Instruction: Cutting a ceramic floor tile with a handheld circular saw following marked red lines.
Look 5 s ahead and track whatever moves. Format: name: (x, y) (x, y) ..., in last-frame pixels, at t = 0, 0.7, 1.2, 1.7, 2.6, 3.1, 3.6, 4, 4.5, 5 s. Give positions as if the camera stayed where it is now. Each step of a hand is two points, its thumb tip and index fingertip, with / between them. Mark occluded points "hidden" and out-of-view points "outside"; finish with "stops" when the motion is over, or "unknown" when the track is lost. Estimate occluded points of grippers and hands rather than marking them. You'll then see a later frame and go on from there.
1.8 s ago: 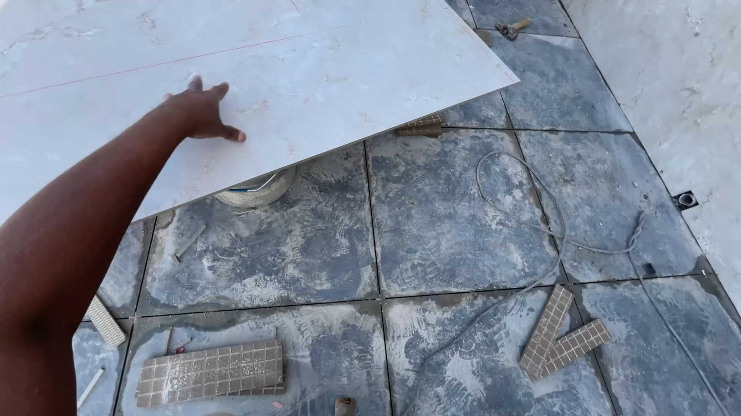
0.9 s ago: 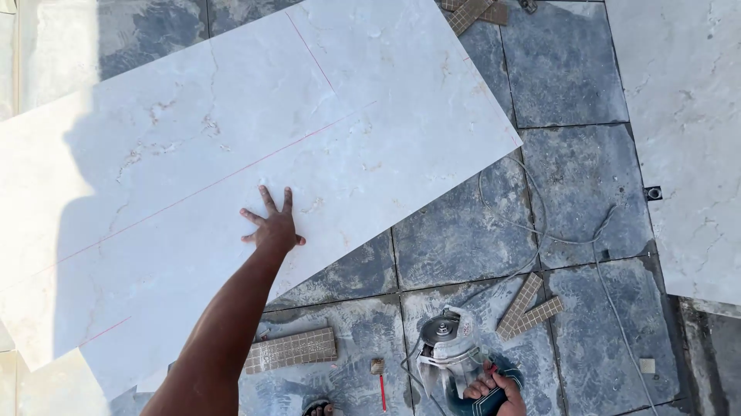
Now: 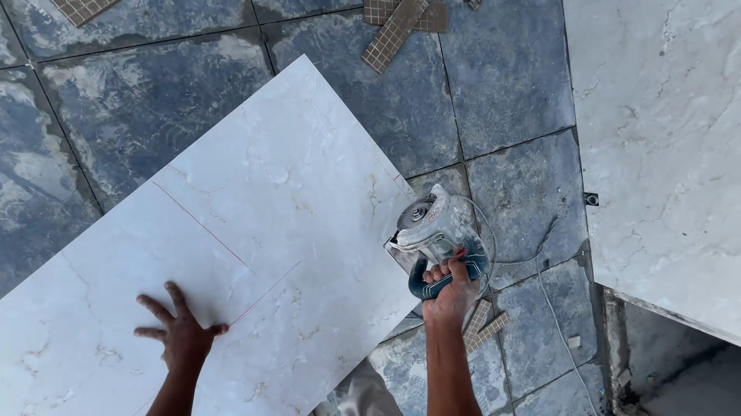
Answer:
teal and white handheld circular saw: (438, 240) (443, 218) (443, 219) (447, 223) (454, 225) (454, 229) (459, 225) (459, 228) (469, 226) (470, 230)
left hand: (232, 330)/(169, 283) (233, 339)/(173, 295) (234, 344)/(175, 300) (239, 349)/(181, 303) (245, 353)/(189, 305) (249, 353)/(194, 304) (249, 355)/(196, 306) (254, 354)/(203, 304) stops
right hand: (450, 261)/(455, 251) (452, 234)/(460, 233) (453, 235)/(463, 231) (458, 238)/(466, 234) (467, 237)/(474, 235) (470, 242)/(475, 239) (478, 233)/(478, 237) (479, 237)/(483, 236) (488, 234)/(487, 240) (489, 239)/(490, 243)

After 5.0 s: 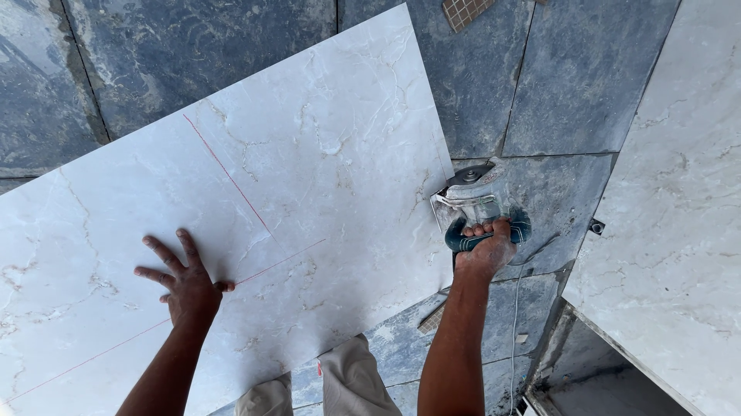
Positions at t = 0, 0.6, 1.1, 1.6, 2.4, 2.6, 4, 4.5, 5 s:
teal and white handheld circular saw: (479, 205) (480, 201) (481, 198) (482, 196) (516, 257) (522, 273) (492, 200) (473, 204) (470, 189)
left hand: (234, 288)/(180, 230) (236, 287)/(184, 229) (239, 284)/(186, 228) (242, 285)/(188, 229) (194, 271)/(141, 216) (191, 259)/(135, 205) unknown
right hand: (496, 218)/(496, 223) (501, 213)/(497, 221) (502, 210)/(498, 218) (503, 206)/(499, 214) (551, 281)/(551, 269) (557, 301)/(553, 282) (517, 216)/(512, 197) (500, 209)/(499, 201) (498, 192)/(497, 186)

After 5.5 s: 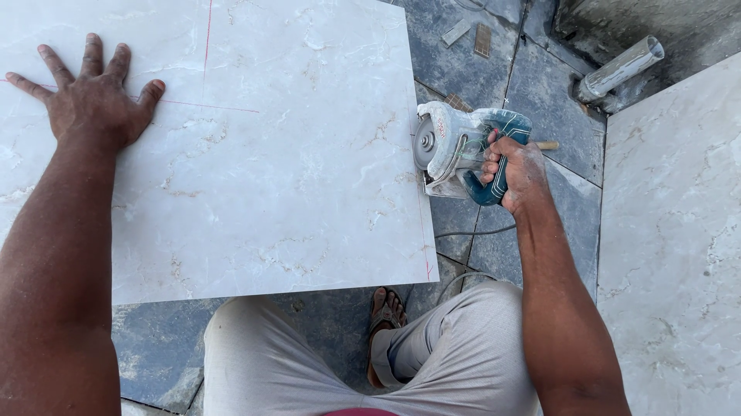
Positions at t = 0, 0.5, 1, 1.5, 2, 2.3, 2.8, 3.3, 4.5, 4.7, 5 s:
teal and white handheld circular saw: (470, 150) (472, 149) (473, 144) (472, 141) (470, 138) (471, 139) (472, 145) (473, 149) (477, 166) stops
right hand: (493, 145)/(492, 139) (494, 145)/(494, 138) (494, 140)/(493, 132) (493, 136)/(493, 130) (491, 134)/(491, 128) (492, 135)/(491, 127) (493, 140)/(494, 133) (495, 146)/(495, 139) (499, 162)/(499, 155) stops

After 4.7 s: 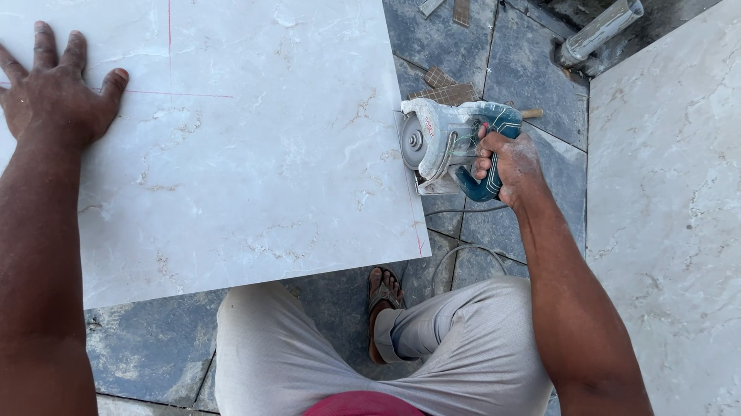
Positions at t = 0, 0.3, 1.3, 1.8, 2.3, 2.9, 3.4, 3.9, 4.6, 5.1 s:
teal and white handheld circular saw: (459, 147) (459, 150) (461, 165) (459, 171) (458, 177) (459, 182) (460, 185) (461, 190) (461, 196) (463, 199)
left hand: (122, 78)/(69, 33) (121, 77)/(69, 34) (128, 82)/(79, 43) (129, 81)/(78, 45) (118, 84)/(66, 50) (106, 82)/(62, 47) unknown
right hand: (481, 142)/(480, 135) (481, 144)/(481, 137) (483, 157)/(482, 152) (481, 166)/(480, 160) (480, 170)/(479, 164) (483, 176)/(481, 169) (485, 184)/(484, 175) (486, 189)/(483, 180) (487, 195)/(483, 186) (491, 200)/(487, 190)

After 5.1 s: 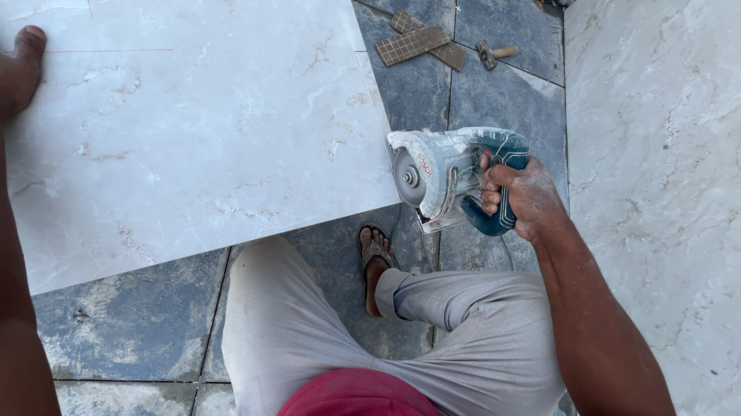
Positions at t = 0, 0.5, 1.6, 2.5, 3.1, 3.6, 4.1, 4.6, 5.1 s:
teal and white handheld circular saw: (456, 176) (452, 182) (459, 166) (456, 110) (446, 84) (442, 77) (443, 78) (445, 89) (446, 97)
left hand: (30, 35)/(44, 55) (28, 40)/(42, 62) (44, 50)/(3, 34) (57, 39)/outside (51, 38)/outside (54, 40)/outside (55, 40)/outside (52, 37)/outside (45, 36)/outside
right hand: (486, 176)/(482, 165) (483, 182)/(477, 171) (487, 167)/(481, 157) (481, 105)/(480, 96) (467, 77)/(466, 69) (464, 70)/(464, 63) (465, 68)/(465, 62) (468, 80)/(468, 71) (471, 89)/(470, 81)

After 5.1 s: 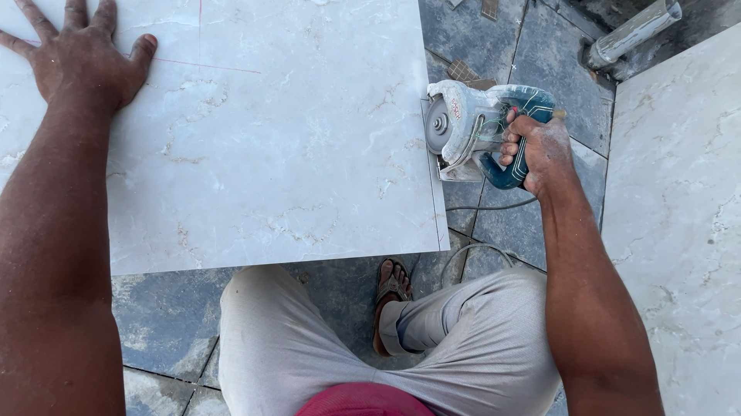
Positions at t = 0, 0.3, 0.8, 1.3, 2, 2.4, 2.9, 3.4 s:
teal and white handheld circular saw: (486, 131) (486, 136) (484, 141) (486, 146) (484, 153) (484, 158) (482, 162) (482, 167)
left hand: (145, 42)/outside (144, 42)/outside (143, 38)/outside (141, 37)/(93, 9) (136, 42)/(93, 12) (137, 40)/(92, 15) (133, 41)/(90, 19) (122, 41)/(82, 15)
right hand: (511, 126)/(510, 119) (510, 131)/(509, 124) (509, 135)/(508, 130) (512, 139)/(511, 132) (509, 147)/(508, 141) (509, 153)/(507, 146) (507, 157)/(506, 149) (508, 160)/(505, 154)

